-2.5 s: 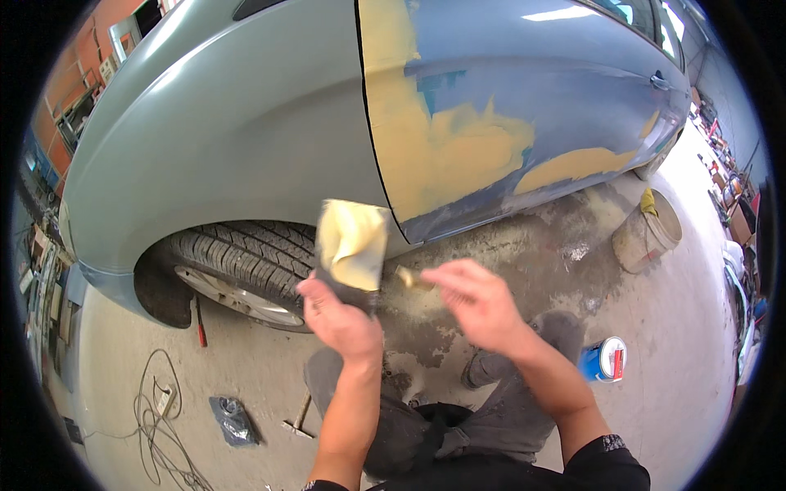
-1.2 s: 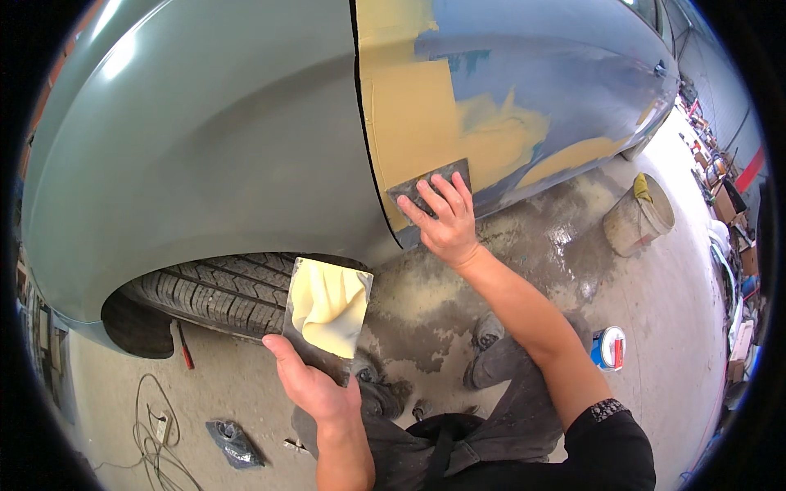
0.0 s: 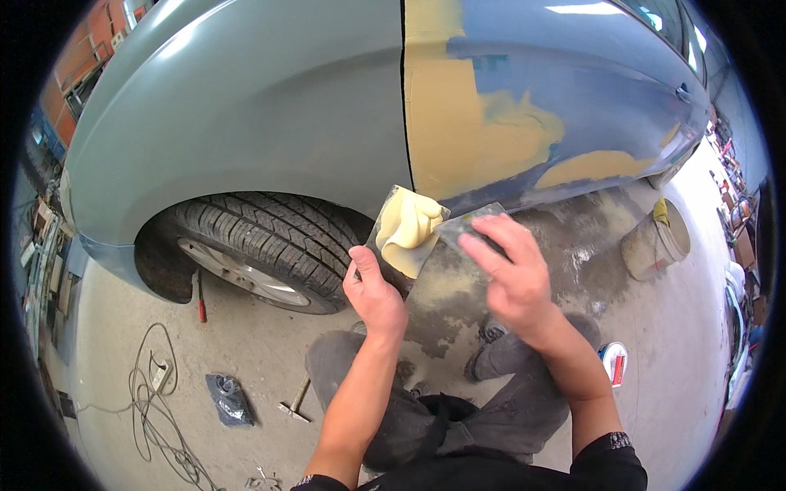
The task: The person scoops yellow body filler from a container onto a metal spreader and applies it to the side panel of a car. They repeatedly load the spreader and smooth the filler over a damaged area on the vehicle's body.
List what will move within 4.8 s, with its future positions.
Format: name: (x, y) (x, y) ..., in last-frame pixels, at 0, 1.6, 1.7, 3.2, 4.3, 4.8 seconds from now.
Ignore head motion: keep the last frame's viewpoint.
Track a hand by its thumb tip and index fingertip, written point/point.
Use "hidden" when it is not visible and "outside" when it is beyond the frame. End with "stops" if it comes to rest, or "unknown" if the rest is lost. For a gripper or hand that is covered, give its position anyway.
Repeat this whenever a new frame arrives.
metal putty knife heaped with yellow filler: (404, 237) (356, 244) (357, 244) (385, 239) (328, 238) (321, 240)
flat rectangular metal spreader: (474, 232) (480, 204) (482, 197) (464, 196) (457, 239) (505, 165)
left hand: (349, 248)/(386, 237) (305, 249)/(326, 241) (306, 247)/(328, 238) (338, 248)/(364, 248) (277, 271)/(313, 257) (266, 265)/(302, 243)
right hand: (493, 266)/(466, 237) (479, 220)/(463, 200) (482, 218)/(466, 197) (471, 214)/(473, 190) (481, 260)/(442, 241) (513, 176)/(502, 153)

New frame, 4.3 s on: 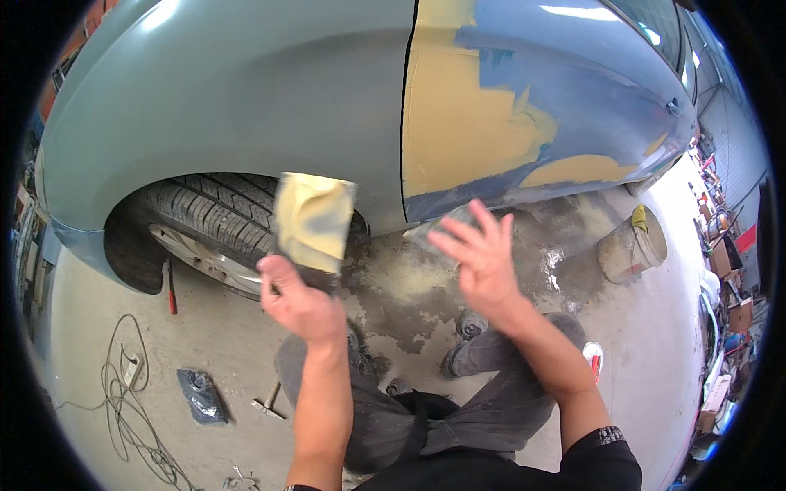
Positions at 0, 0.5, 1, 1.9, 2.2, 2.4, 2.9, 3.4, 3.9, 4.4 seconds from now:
metal putty knife heaped with yellow filler: (314, 227) (305, 228) (393, 245) (364, 230) (376, 223) (327, 229) (308, 227) (313, 228) (318, 227) (320, 227)
flat rectangular metal spreader: (447, 233) (501, 160) (454, 236) (456, 230) (418, 258) (429, 253) (439, 169) (447, 158) (437, 151) (470, 141)
left hand: (258, 262)/(295, 248) (245, 255)/(284, 232) (328, 248)/(369, 232) (301, 253)/(342, 230) (326, 262)/(356, 237) (267, 269)/(295, 242) (247, 249)/(287, 222) (255, 248)/(290, 225) (259, 244)/(298, 221) (256, 242)/(301, 221)
right hand: (470, 256)/(432, 235) (509, 172)/(498, 148) (454, 239)/(439, 210) (483, 267)/(439, 239) (431, 298)/(388, 272) (448, 289)/(408, 266) (447, 192)/(428, 186) (452, 182)/(436, 175) (447, 175)/(421, 172) (480, 163)/(448, 160)

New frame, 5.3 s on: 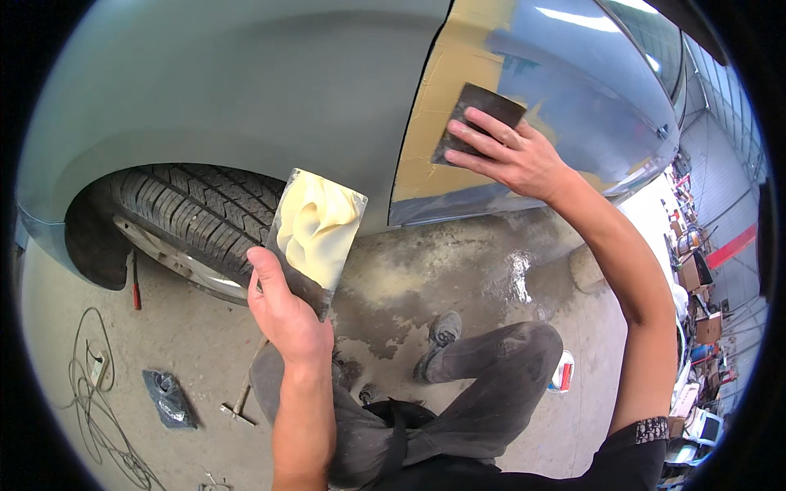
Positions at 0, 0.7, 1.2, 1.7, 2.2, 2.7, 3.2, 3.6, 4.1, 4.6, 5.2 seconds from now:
metal putty knife heaped with yellow filler: (316, 236) (308, 237) (308, 238) (328, 238) (372, 249) (339, 238) (309, 243) (326, 247) (328, 247) (335, 249) (333, 251)
flat rectangular metal spreader: (479, 125) (488, 109) (455, 90) (522, 148) (463, 233) (418, 257) (482, 85) (474, 127) (479, 103) (461, 110) (436, 162)
left hand: (250, 250)/(288, 223) (243, 251)/(282, 226) (243, 253)/(281, 225) (255, 254)/(302, 231) (301, 268)/(339, 241) (281, 265)/(318, 275) (242, 267)/(283, 245) (256, 265)/(302, 249) (260, 262)/(307, 249) (266, 262)/(314, 260) (262, 264)/(308, 264)
right hand: (491, 154)/(452, 150) (497, 141)/(461, 131) (471, 120)/(433, 117) (524, 177)/(512, 144) (481, 258)/(462, 221) (440, 294)/(409, 258) (466, 114)/(456, 64) (463, 156)/(449, 108) (469, 131)/(455, 80) (448, 140)/(435, 96) (423, 185)/(413, 151)

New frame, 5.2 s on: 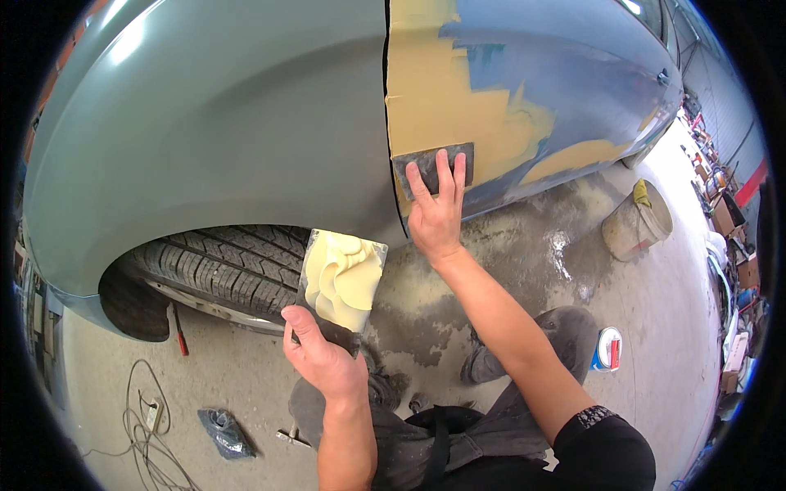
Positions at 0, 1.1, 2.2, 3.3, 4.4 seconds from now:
metal putty knife heaped with yellow filler: (340, 285) (350, 291) (454, 316) (340, 284) (344, 281)
flat rectangular metal spreader: (434, 171) (427, 224) (495, 291) (410, 230) (432, 97)
left hand: (275, 310)/(321, 300) (286, 309)/(317, 291) (401, 303)/(432, 293) (297, 294)/(322, 267) (298, 296)/(325, 263)
right hand: (428, 195)/(408, 165) (418, 241)/(410, 226) (504, 275)/(480, 281) (415, 236)/(418, 242) (440, 98)/(438, 95)

